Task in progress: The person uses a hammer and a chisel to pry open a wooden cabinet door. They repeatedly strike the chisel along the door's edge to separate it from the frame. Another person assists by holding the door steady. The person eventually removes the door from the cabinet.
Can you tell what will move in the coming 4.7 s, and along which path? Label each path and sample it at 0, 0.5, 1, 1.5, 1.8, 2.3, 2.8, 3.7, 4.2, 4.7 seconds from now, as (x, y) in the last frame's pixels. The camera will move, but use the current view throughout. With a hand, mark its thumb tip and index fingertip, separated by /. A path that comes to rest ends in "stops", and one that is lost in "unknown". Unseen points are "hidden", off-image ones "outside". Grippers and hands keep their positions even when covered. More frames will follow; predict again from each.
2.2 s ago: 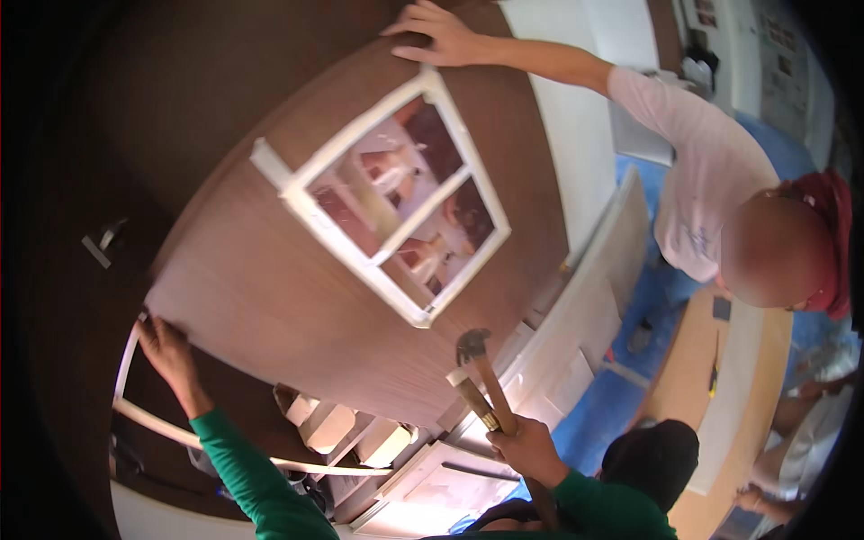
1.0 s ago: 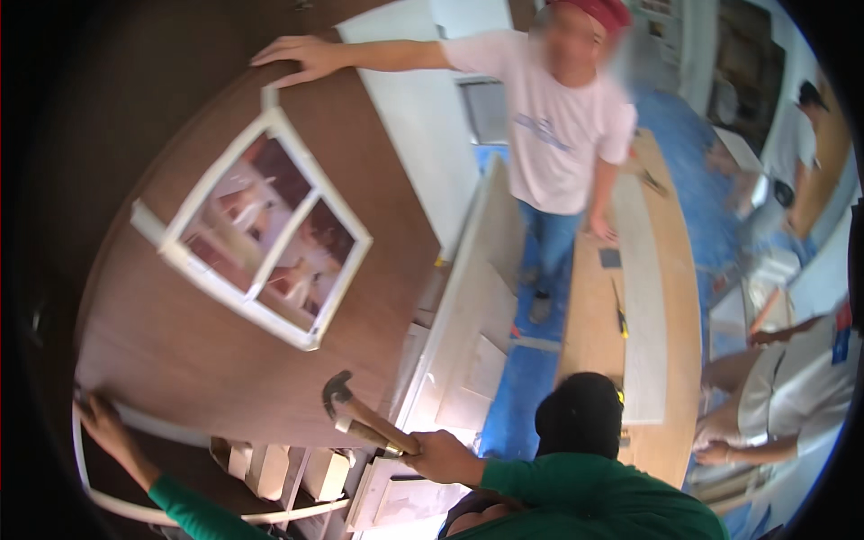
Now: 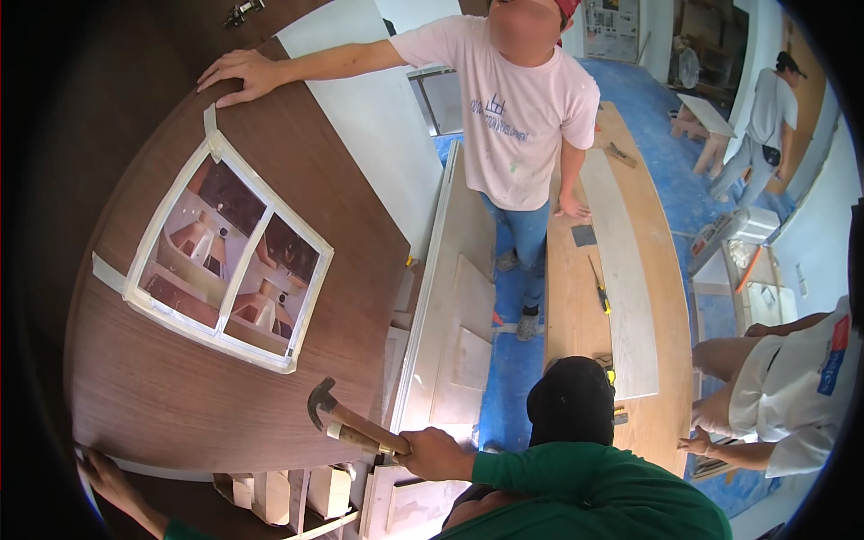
claw hammer with wooden handle: (367, 429) (369, 424) (364, 447) (379, 427) (375, 436) (382, 437) (385, 434) (391, 421) (390, 423) (396, 427)
chisel with white-capped wooden handle: (367, 443) (371, 439) (363, 458) (381, 443) (375, 449) (380, 451) (388, 448) (391, 436) stops
right hand: (395, 457)/(399, 448) (397, 455)/(403, 444) (392, 469)/(398, 458) (405, 458)/(414, 451) (402, 462)/(409, 457) (407, 460)/(415, 454) (407, 458)/(415, 455) (411, 447)/(417, 445) stops

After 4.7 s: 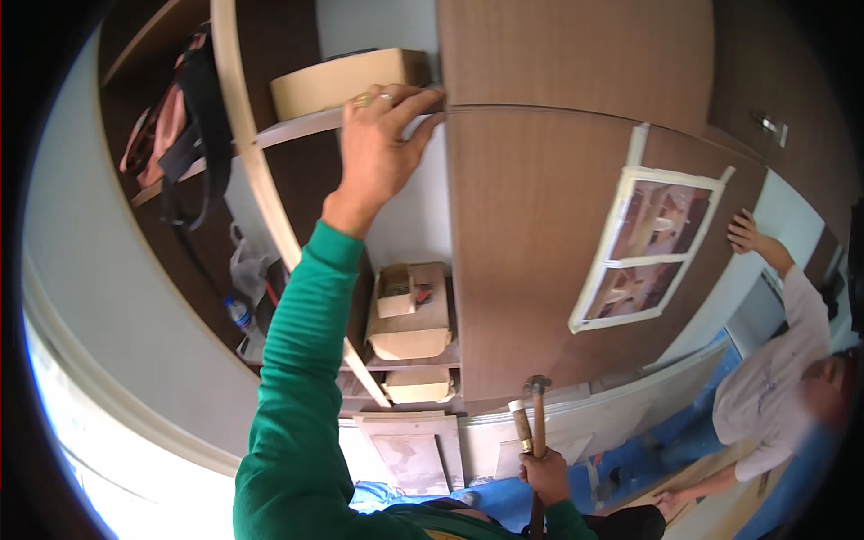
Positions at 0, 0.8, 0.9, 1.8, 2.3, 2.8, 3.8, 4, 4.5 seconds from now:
claw hammer with wooden handle: (539, 432) (527, 438) (526, 438) (538, 436) (534, 438) (535, 437) (534, 436) (533, 435) (524, 442)
chisel with white-capped wooden handle: (525, 436) (513, 442) (512, 442) (524, 443) (521, 447) (522, 445) (521, 444) (520, 443) (513, 454)
right hand: (522, 456)/(525, 459) (513, 462)/(516, 468) (513, 462)/(515, 467) (523, 460)/(529, 472) (521, 463)/(525, 475) (520, 462)/(525, 473) (518, 460)/(523, 472) (518, 460)/(523, 471) (512, 471)/(513, 475)

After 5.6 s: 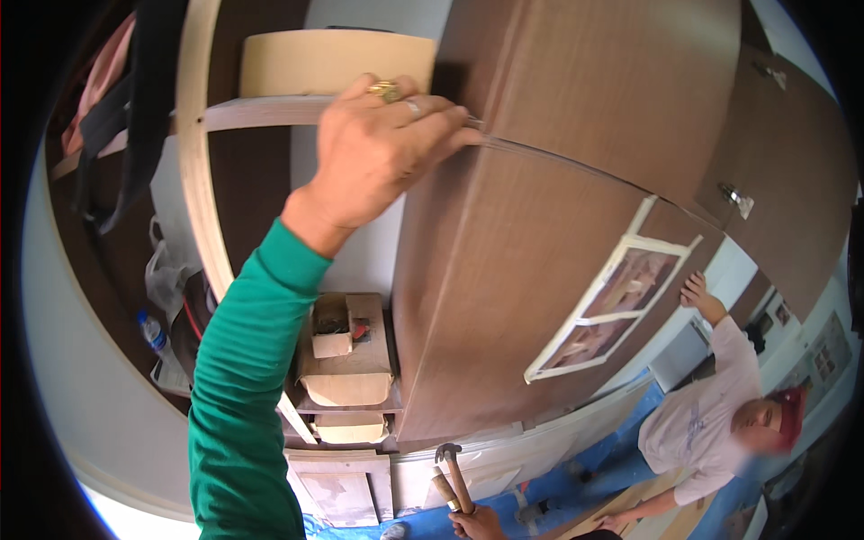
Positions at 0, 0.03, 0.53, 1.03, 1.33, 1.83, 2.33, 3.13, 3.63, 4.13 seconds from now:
claw hammer with wooden handle: (459, 486) (458, 486) (438, 483) (427, 475) (428, 475) (426, 470) (446, 465) (503, 457) (512, 456) (539, 468)
chisel with white-capped wooden handle: (450, 497) (448, 496) (428, 490) (418, 479) (417, 481) (417, 475) (438, 469) (492, 463) (493, 459) (494, 452)
left hand: (457, 137)/(451, 113) (452, 136)/(448, 111) (426, 126)/(436, 102) (354, 106)/(378, 89) (367, 103)/(380, 83) (364, 90)/(355, 80) (345, 84)/(334, 79) (388, 98)/(367, 97) (500, 482)/(493, 463) (508, 469)/(510, 452)
right hand: (451, 514)/(452, 518) (450, 513)/(451, 519) (430, 514)/(440, 512) (430, 504)/(430, 502) (431, 506)/(432, 504) (431, 504)/(433, 503) (448, 499)/(447, 498) (497, 484)/(496, 488) (489, 480)/(487, 476) (508, 482)/(509, 477)

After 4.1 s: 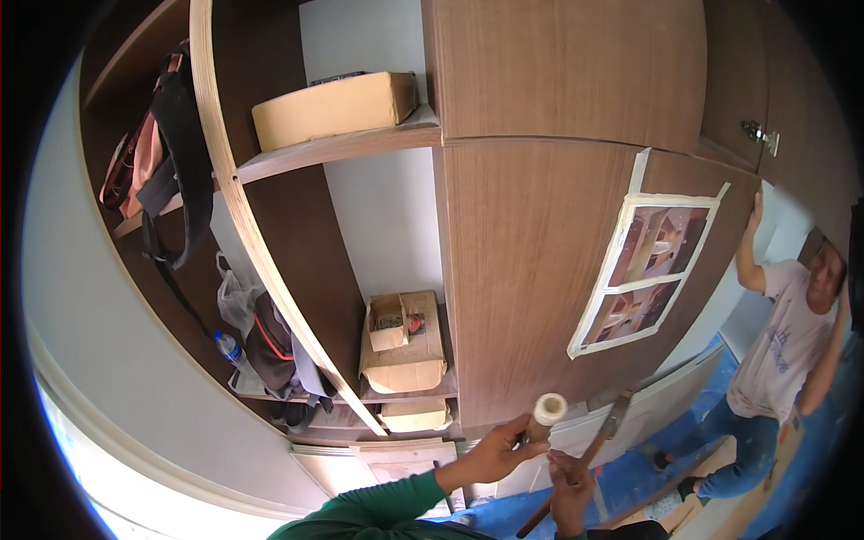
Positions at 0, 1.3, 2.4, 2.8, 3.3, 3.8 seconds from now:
claw hammer with wooden handle: (590, 452) (569, 464) (602, 482) (607, 406) (580, 409) (611, 440)
chisel with white-capped wooden handle: (536, 432) (550, 277) (548, 264) (544, 263) (530, 260) (601, 294)
left hand: (547, 450)/(553, 433) (561, 298)/(561, 274) (551, 273)/(546, 256) (546, 269)/(544, 250) (548, 257)/(542, 243) (594, 314)/(615, 296)
right hand: (557, 467)/(559, 461) (544, 479)/(551, 487) (559, 422)/(569, 430) (554, 410)/(565, 417) (548, 415)/(560, 416) (565, 457)/(568, 463)

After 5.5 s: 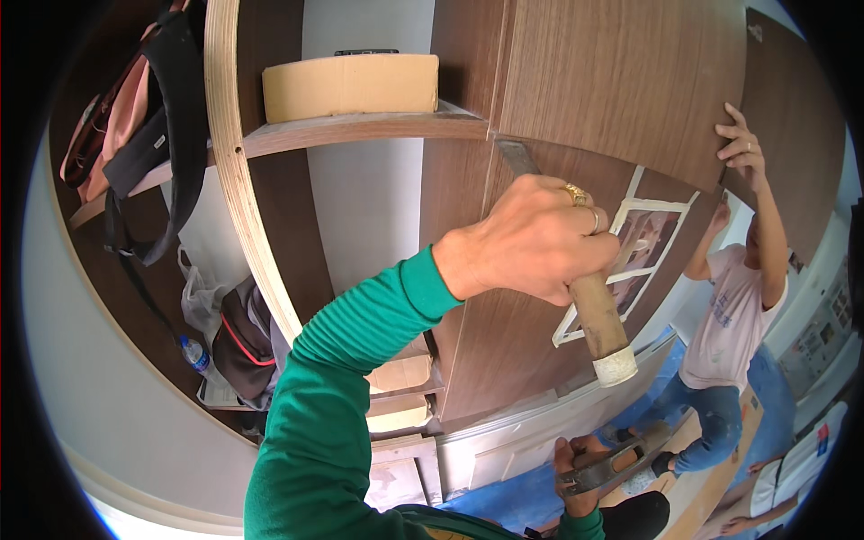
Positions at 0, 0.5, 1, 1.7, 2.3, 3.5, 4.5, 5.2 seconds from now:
claw hammer with wooden handle: (607, 462) (614, 398) (626, 465) (612, 467) (608, 390) (607, 449) (630, 422) (605, 426)
chisel with white-capped wooden handle: (572, 254) (571, 257) (569, 253) (564, 256) (569, 254) (582, 271) (600, 255) (564, 250)
left hand: (581, 274)/(578, 253) (591, 272)/(580, 250) (589, 263)/(577, 247) (596, 241)/(565, 243) (597, 244)/(572, 241) (607, 250)/(586, 252) (619, 230)/(594, 238) (600, 212)/(579, 218)
right hand: (553, 444)/(566, 455) (559, 397)/(569, 405) (564, 404)/(568, 414) (560, 415)/(567, 425) (560, 401)/(563, 410) (567, 443)/(578, 451) (576, 396)/(581, 402) (584, 423)/(589, 418)

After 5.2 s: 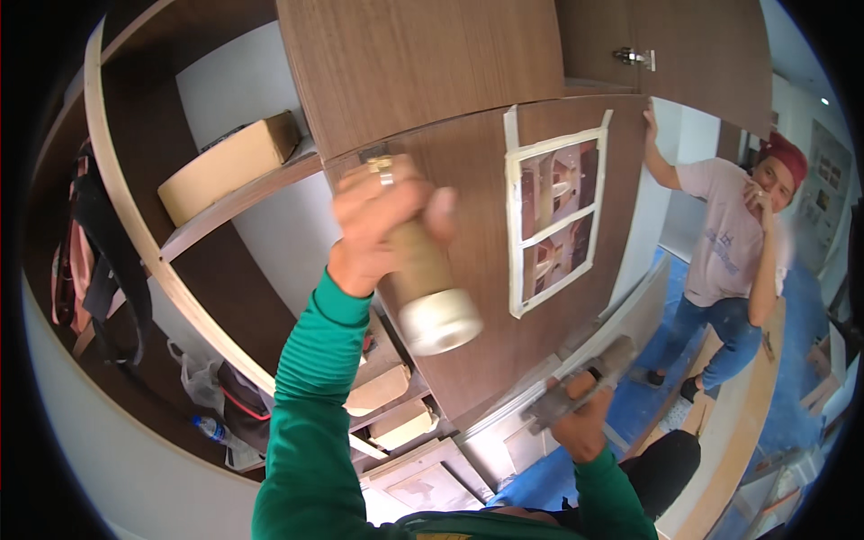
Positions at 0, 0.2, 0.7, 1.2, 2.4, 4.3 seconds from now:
claw hammer with wooden handle: (579, 389) (604, 386) (586, 389) (596, 414) (586, 422) (584, 400)
chisel with white-capped wooden handle: (409, 243) (401, 249) (440, 265) (432, 255) (421, 259) (458, 260)
left hand: (437, 189)/(412, 206) (441, 199)/(419, 206) (475, 237)/(442, 253) (456, 220)/(424, 241) (462, 254)/(421, 255) (473, 266)/(447, 256)
right hand: (555, 391)/(558, 385) (577, 407)/(581, 406) (562, 419)/(564, 418) (552, 424)/(566, 430) (539, 422)/(555, 430) (540, 409)/(552, 414)

